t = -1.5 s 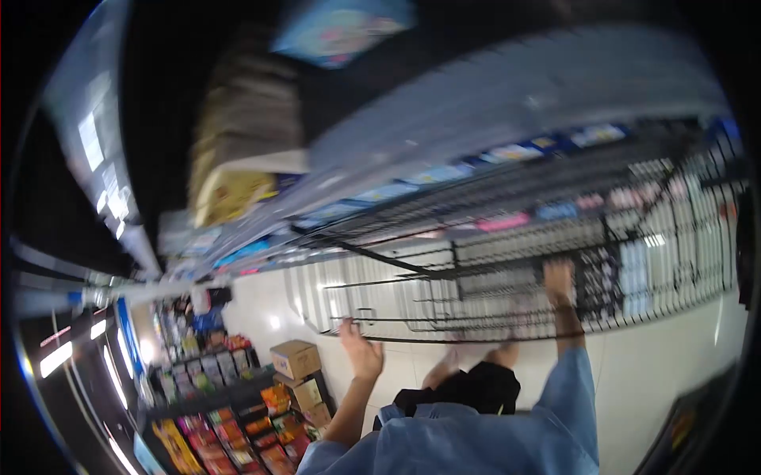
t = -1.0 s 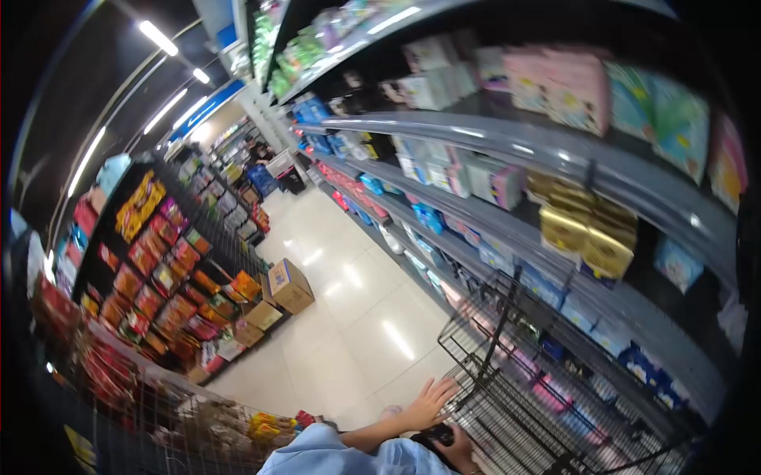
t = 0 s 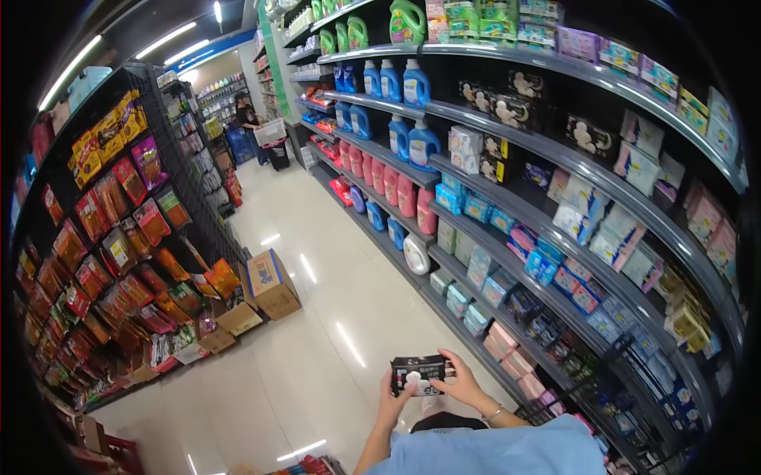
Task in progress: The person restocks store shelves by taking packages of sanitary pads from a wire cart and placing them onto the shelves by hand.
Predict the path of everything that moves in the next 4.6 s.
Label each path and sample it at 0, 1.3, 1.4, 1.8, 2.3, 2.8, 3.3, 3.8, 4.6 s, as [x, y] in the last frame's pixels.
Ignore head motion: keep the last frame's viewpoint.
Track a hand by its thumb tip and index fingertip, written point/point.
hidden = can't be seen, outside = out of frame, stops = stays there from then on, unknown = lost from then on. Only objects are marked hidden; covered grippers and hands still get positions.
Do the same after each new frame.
black sanitary pad pack: [419, 375] [473, 96] stops
left hand: [414, 384]/[397, 368] [464, 103]/[457, 92] [466, 106]/[462, 97] [464, 110]/[462, 99] [440, 115]/[432, 105] [480, 206]/[453, 180] [618, 274]/[629, 253] [610, 416]/[634, 402] [625, 429]/[626, 418]
right hand: [431, 383]/[440, 351] [472, 97]/[468, 82] [472, 100]/[472, 86] [472, 101]/[471, 89] [484, 244]/[491, 231] [436, 411]/[446, 420] [501, 457]/[515, 467] [569, 451]/[579, 450] outside

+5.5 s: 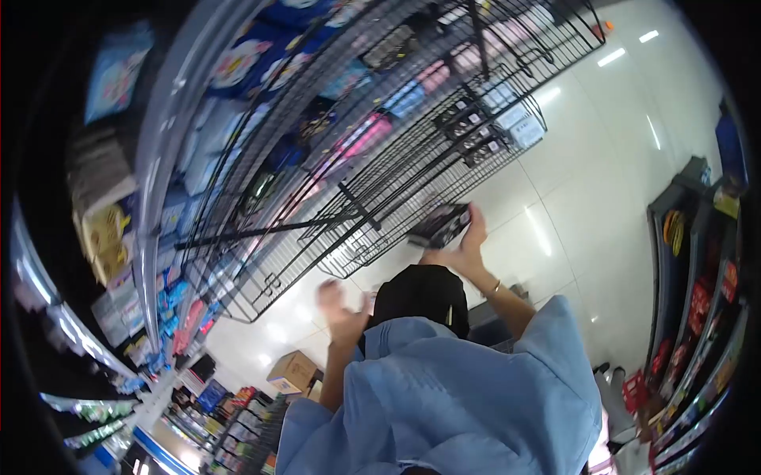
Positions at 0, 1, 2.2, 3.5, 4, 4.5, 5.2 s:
black sanitary pad pack: [440, 226] [278, 422] [152, 403] [110, 359] stops
left hand: [360, 297]/[333, 286] [283, 433]/[277, 427] [158, 404]/[155, 407] [116, 367]/[107, 359] [179, 396]/[179, 396] [257, 408]/[259, 410] [269, 343]/[249, 327]
right hand: [433, 250]/[471, 205] [290, 438]/[255, 439] [151, 408]/[146, 411] [118, 390]/[116, 391] [222, 395]/[217, 395] [266, 414]/[261, 413] [329, 408]/[332, 408]

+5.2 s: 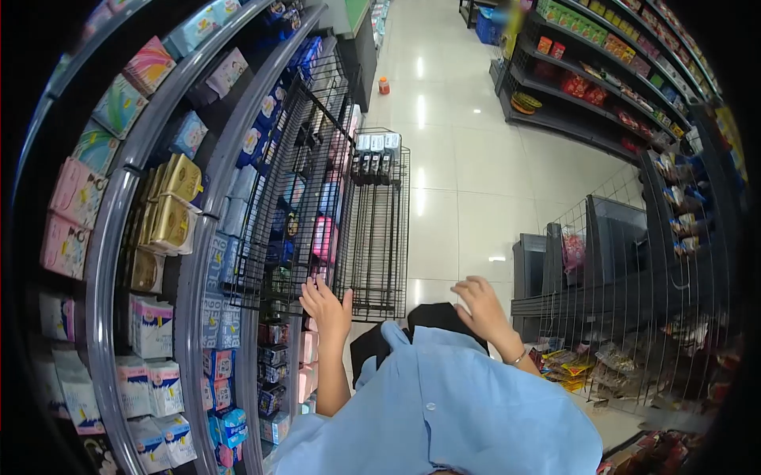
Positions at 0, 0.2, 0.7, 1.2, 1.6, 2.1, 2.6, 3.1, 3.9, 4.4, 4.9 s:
black sanitary pad pack: [385, 166] [385, 166] [385, 166] [384, 170] [384, 169] [381, 237] [462, 434] outside outside hidden hidden
left hand: [347, 291]/[319, 276] [342, 265]/[314, 256] [303, 234]/[292, 242] [306, 237]/[301, 248] [307, 242]/[302, 250] [351, 264]/[332, 272] [459, 431]/[464, 441] outside outside unknown
right hand: [459, 308]/[456, 292] [464, 260]/[460, 244] [411, 167]/[406, 163] [393, 171]/[382, 170] [392, 170]/[389, 171] [390, 226]/[375, 225] [476, 421]/[448, 441] outside unknown

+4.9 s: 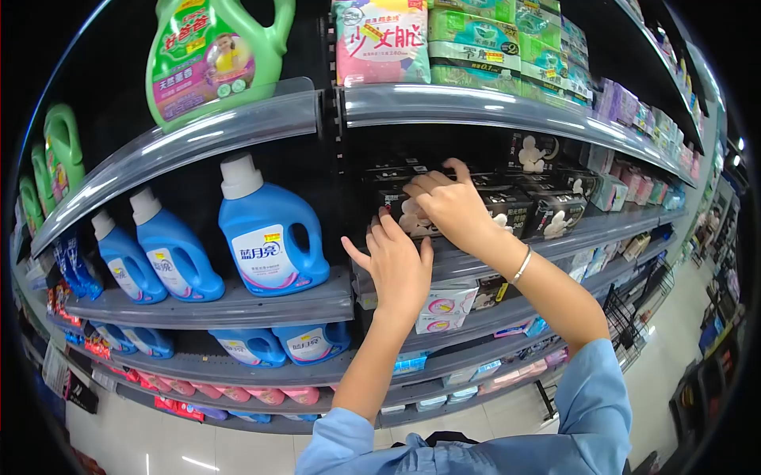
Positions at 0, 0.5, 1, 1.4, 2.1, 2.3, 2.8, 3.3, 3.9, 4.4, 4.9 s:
black sanitary pad pack: [636, 339] [636, 339] [636, 339] [636, 339] [636, 339] [636, 339] [636, 339] [636, 339] [634, 342] [645, 345] [648, 405]
left hand: [422, 241]/[382, 212] [462, 313]/[429, 276] [659, 421]/[676, 408] unknown
right hand: [417, 210]/[416, 193] [457, 237]/[459, 221] [632, 406]/[636, 402] [646, 450]/[650, 446] [684, 391]/[686, 387] [689, 372]/[691, 368] [662, 358]/[662, 352] [640, 343]/[638, 344] [634, 350]/[631, 346] [649, 352]/[647, 350] [651, 403]/[644, 392]

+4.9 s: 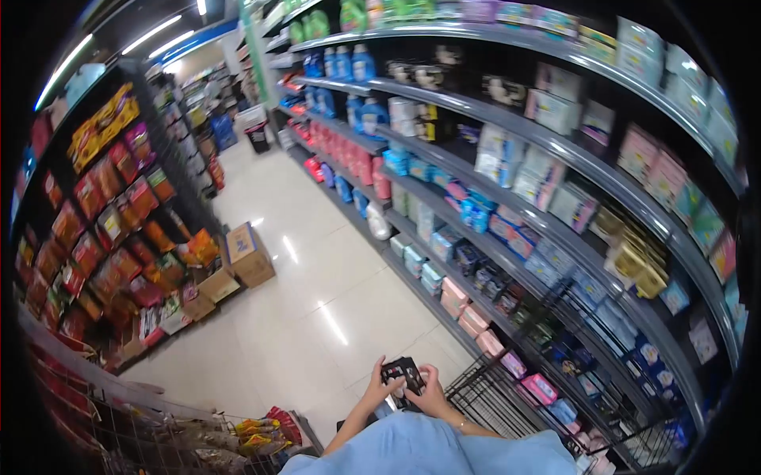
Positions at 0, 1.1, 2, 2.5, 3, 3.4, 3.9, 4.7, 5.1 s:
black sanitary pad pack: [402, 375] [339, 156] [388, 69] stops
left hand: [403, 378]/[385, 358] [335, 169]/[323, 165] [381, 74]/[378, 69] [383, 73]/[381, 71] [364, 79]/[362, 75] [390, 160]/[397, 148] [437, 290]/[453, 284] [564, 380]/[572, 369] [576, 369]/[574, 360]
right hand: [407, 392]/[425, 367] [349, 164]/[356, 145] [376, 80]/[385, 68] [380, 81]/[389, 71] [342, 100]/[337, 98] [305, 137]/[293, 142] [307, 203]/[290, 206] [541, 440]/[551, 447] [531, 467]/[538, 467]

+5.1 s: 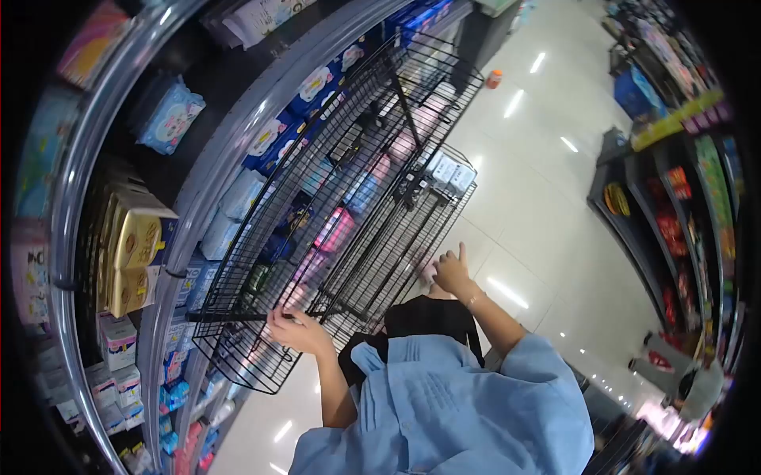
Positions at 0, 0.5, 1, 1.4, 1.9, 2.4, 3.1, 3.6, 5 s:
black sanitary pad pack: [413, 194] [418, 191] [407, 272] [393, 359] outside outside outside hidden outside
left hand: [290, 309]/[278, 310] [287, 315]/[287, 316] [290, 320]/[287, 318] [318, 363]/[298, 364] [379, 471]/outside outside outside unknown
right hand: [435, 284]/[435, 268] [422, 207]/[412, 198] [417, 224]/[408, 217] [404, 350]/[403, 354] [372, 468]/[376, 468] outside outside unknown

